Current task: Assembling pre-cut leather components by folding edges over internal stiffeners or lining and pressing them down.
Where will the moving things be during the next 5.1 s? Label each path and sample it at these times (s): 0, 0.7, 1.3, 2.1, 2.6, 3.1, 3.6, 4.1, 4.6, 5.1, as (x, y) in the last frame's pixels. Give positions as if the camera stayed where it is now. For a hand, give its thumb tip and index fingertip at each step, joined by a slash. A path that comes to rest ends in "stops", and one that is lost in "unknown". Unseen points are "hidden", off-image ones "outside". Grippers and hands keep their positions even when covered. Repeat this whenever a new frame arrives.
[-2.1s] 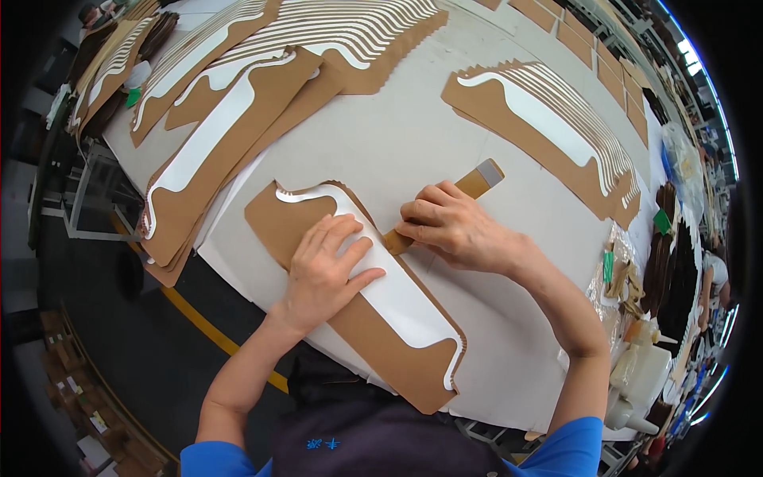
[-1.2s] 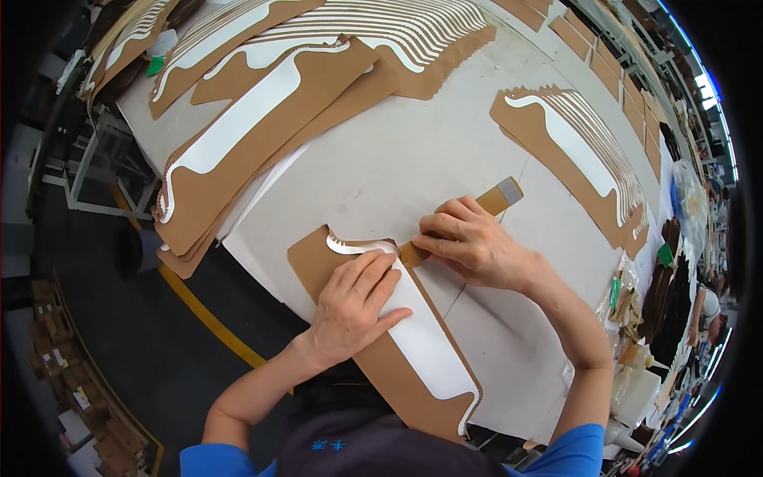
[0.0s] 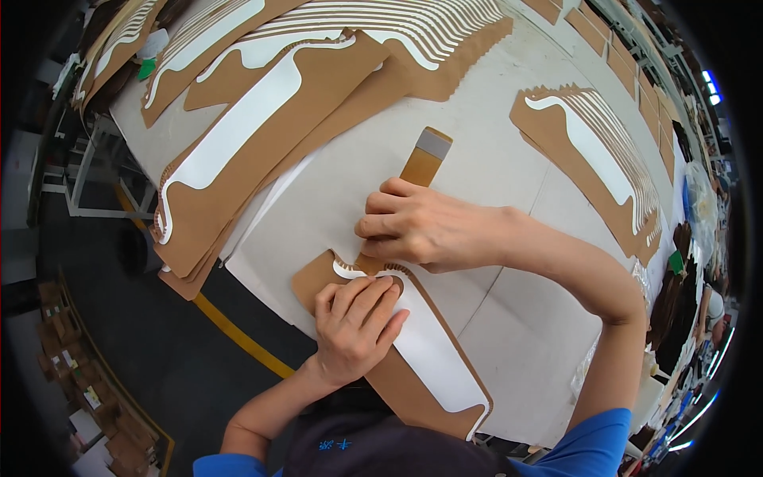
flat wooden folding tool with grey tape: (407, 198) (564, 359) (555, 372) (564, 394) stops
brown leather piece with white stiffener: (402, 346) (408, 353) (409, 369) (254, 124) stops
brown leather piece with white stiffener: (588, 167) (588, 167) (588, 167) (589, 171) (585, 168) (634, 177) (662, 332) (460, 348) (453, 350) (454, 349)
left hand: (399, 315)/(395, 291) (392, 300)/(393, 282) (404, 304)/(410, 288) (308, 145)/(305, 128) (507, 98)/(497, 96) (549, 170)/(555, 149) (556, 213)/(539, 245) (421, 286)/(436, 276) (502, 361)/(511, 354) (506, 360)/(509, 362)
right hand: (396, 259)/(388, 256) (556, 357)/(566, 342) (548, 375)/(562, 365) (546, 169)/(545, 161) (537, 157)/(536, 152) (653, 192)/(644, 185) (623, 376)/(637, 367) (540, 351)/(551, 332) (510, 375)/(513, 365) (508, 372)/(513, 370)

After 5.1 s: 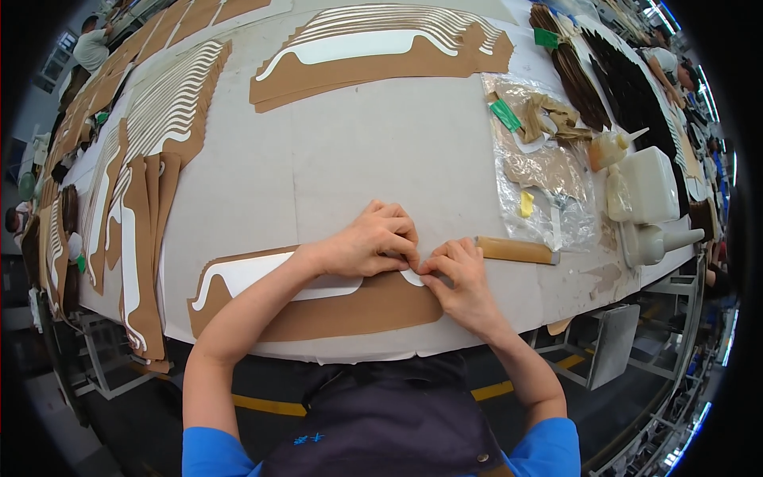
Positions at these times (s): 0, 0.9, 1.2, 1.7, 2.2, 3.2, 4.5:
brown leather piece with white stiffener: (316, 295) (318, 279) (307, 286) (292, 294) (274, 317) (231, 350) (202, 332)
left hand: (404, 270)/(410, 270) (375, 275)/(387, 265) (387, 269)/(403, 250) (316, 282)/(329, 261) (210, 310)/(200, 289) (247, 315)/(233, 307) (248, 319)/(230, 300)
right hand: (425, 279)/(424, 274) (419, 285)/(412, 257) (417, 284)/(405, 255) (440, 303)/(425, 274) (469, 302)/(453, 286) (247, 288)/(242, 289) (263, 268)/(247, 278)

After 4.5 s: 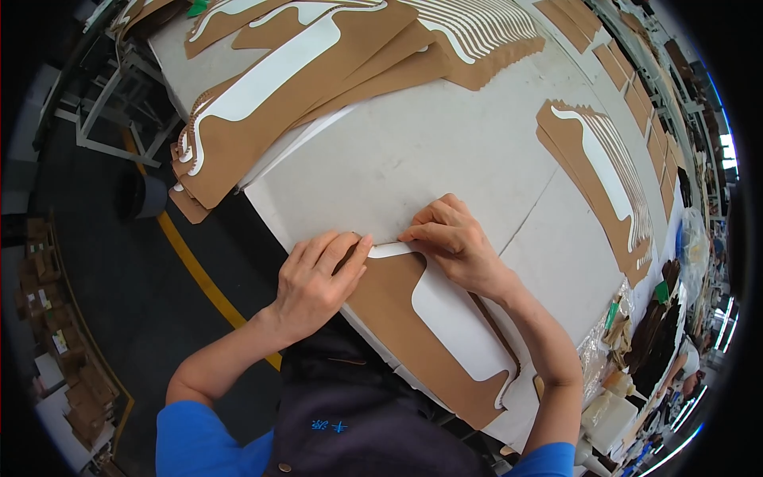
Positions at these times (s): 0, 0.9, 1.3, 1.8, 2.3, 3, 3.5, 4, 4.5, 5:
flat wooden folding tool with grey tape: (540, 389) (540, 389) (540, 389) (540, 389) (540, 388) (503, 401) (515, 389) (524, 379) (531, 352) (530, 325)
brown leather piece with white stiffener: (429, 324) (428, 324) (431, 326) (438, 331) (432, 312) (425, 309) (420, 306) stops
left hand: (354, 266)/(368, 240) (354, 267)/(366, 247) (353, 263)/(364, 246) (346, 234)/(357, 225) (446, 307)/(464, 301) (449, 371)/(469, 359) (446, 374)/(473, 361) (444, 375)/(470, 362) (443, 376)/(469, 354) (445, 367)/(464, 341)
right hand: (421, 246)/(404, 240) (420, 269)/(379, 250) (414, 264)/(375, 250) (543, 372)/(550, 354) (531, 387)/(547, 374) (474, 399)/(488, 379) (488, 391)/(499, 369) (496, 386)/(503, 365) (502, 370)/(504, 355) (499, 353)/(497, 338)

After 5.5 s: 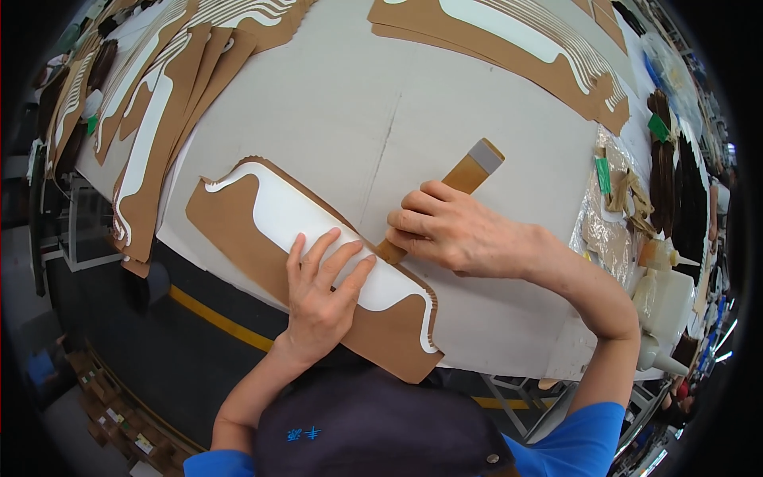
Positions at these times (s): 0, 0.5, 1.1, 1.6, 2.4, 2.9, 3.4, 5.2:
flat wooden folding tool with grey tape: (440, 202) (381, 159) (311, 115) (325, 146) (292, 129) (262, 137) (286, 132) (468, 169)
brown leather piece with white stiffener: (315, 265) (309, 260) (299, 256) (307, 282) (298, 277) (296, 278) (297, 280) (323, 320)
left hand: (354, 278)/(363, 256) (330, 254)/(318, 224) (303, 227)/(273, 197) (322, 269)/(293, 240) (318, 265)/(288, 227) (316, 267)/(290, 232) (286, 256)/(272, 235) (220, 297)/(194, 249)
right hand: (416, 249)/(401, 236) (373, 208)/(353, 199) (316, 154)/(291, 157) (346, 194)/(304, 187) (303, 185)/(286, 183) (276, 192)/(274, 193) (293, 170)/(267, 158) (447, 324)/(444, 311)

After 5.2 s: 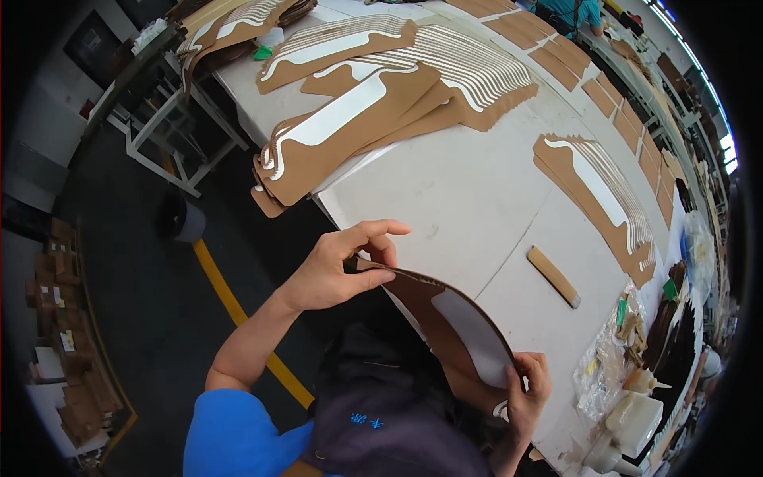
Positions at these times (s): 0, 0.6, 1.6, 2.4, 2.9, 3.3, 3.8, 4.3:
brown leather piece with white stiffener: (451, 332) (452, 329) (459, 309) (452, 302) stops
left hand: (387, 277)/(406, 231) (403, 273)/(416, 229) (390, 294)/(395, 286) (378, 273)/(379, 259) (384, 284)/(386, 268) stops
right hand: (508, 371)/(513, 359) (507, 354)/(511, 339) (468, 324)/(469, 304) (419, 297)/(411, 275) (405, 287)/(396, 256) (404, 298)/(397, 262) (406, 298)/(394, 260) (403, 305)/(392, 262)

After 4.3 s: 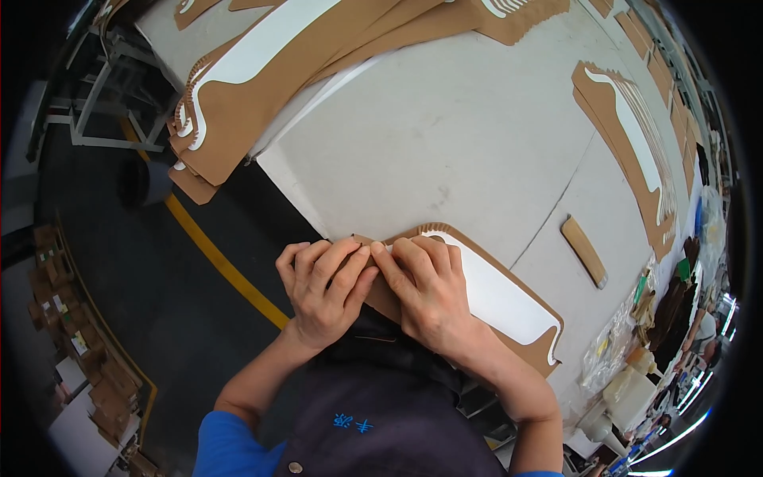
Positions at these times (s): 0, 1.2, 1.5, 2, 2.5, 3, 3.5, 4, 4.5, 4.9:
brown leather piece with white stiffener: (465, 296) (473, 127) (263, 42) (293, 33) stops
brown leather piece with white stiffener: (625, 150) (625, 150) (625, 150) (622, 144) (662, 156) (717, 342) (507, 304) (485, 288) (490, 288) (491, 290)
left hand: (368, 267)/(365, 248) (296, 90)/(300, 91) (190, 71)/(191, 71) (530, 108)/(534, 100) (578, 127)/(587, 106) (603, 177)/(589, 189) (458, 240)/(477, 221) (536, 322)/(547, 308) (532, 317)/(536, 316) (530, 313)/(534, 321)
right hand: (398, 291)/(379, 242) (594, 111)/(598, 74) (566, 108)/(567, 95) (573, 129)/(574, 123) (672, 158)/(668, 161) (687, 372)/(704, 361) (556, 315)/(580, 298) (533, 332)/(538, 322) (534, 328)/(538, 325) (531, 339)/(536, 327)

